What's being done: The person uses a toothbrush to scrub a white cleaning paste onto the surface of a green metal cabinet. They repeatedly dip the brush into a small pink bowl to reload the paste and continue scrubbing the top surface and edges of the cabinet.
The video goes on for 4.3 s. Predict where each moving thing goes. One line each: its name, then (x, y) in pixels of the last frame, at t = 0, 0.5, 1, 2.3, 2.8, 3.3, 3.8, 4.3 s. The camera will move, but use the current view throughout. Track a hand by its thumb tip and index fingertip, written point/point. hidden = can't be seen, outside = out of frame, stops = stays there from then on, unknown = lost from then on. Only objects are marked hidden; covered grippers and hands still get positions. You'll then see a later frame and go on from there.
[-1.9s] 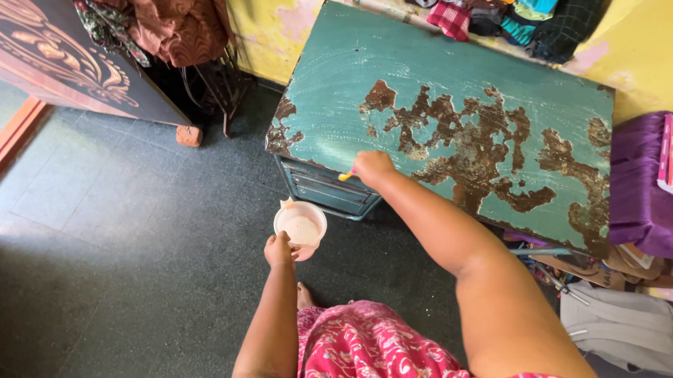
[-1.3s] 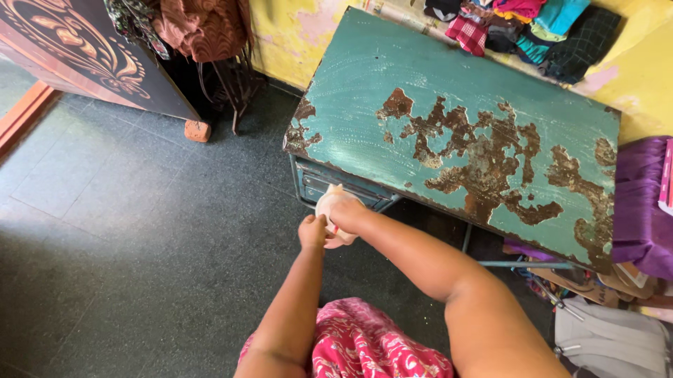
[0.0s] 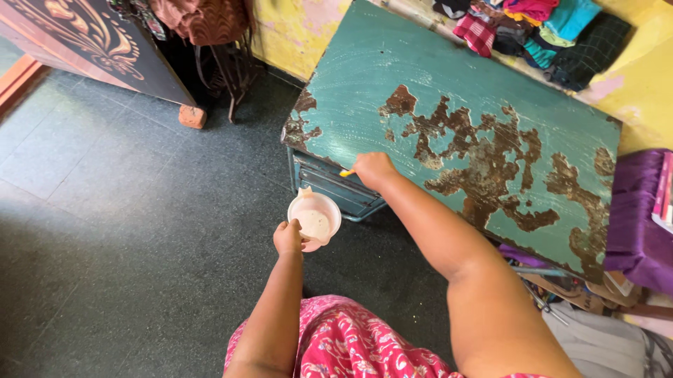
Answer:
small pink plastic bowl: (314, 218) (293, 210) (278, 206) (259, 108) (263, 42) (265, 25) (267, 36) (260, 37)
yellow and pink toothbrush: (352, 171) (327, 160) hidden hidden (265, 56) (346, 34) (355, 76) (368, 11)
left hand: (296, 225)/(297, 228) (275, 218)/(276, 222) (261, 214)/(262, 219) (241, 112)/(243, 118) (246, 45)/(246, 53) (249, 21)/(250, 28) (249, 33)/(249, 40) (242, 37)/(242, 43)
right hand: (360, 171)/(363, 171) (333, 154)/(335, 154) (309, 146)/(309, 147) (269, 122)/(265, 112) (267, 48)/(270, 52) (349, 34)/(353, 39) (363, 70)/(372, 68) (374, 12)/(379, 16)

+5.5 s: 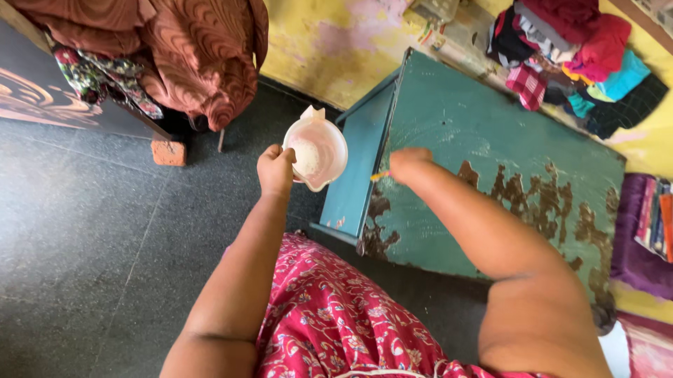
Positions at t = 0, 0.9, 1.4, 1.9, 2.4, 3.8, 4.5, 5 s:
small pink plastic bowl: (316, 151) (312, 203) (325, 239) (383, 297) (481, 311) outside outside (670, 294)
yellow and pink toothbrush: (384, 174) (377, 220) (371, 234) (455, 339) (511, 363) outside outside (671, 298)
left hand: (291, 154)/(292, 159) (286, 204)/(284, 209) (297, 246)/(298, 248) (355, 291)/(356, 293) (463, 296)/(459, 298) outside outside (663, 276)/(659, 273)
right hand: (394, 174)/(402, 169) (392, 226)/(393, 224) (388, 249)/(389, 247) (465, 357)/(457, 342) (521, 369)/(516, 363) outside outside (672, 315)/(664, 315)

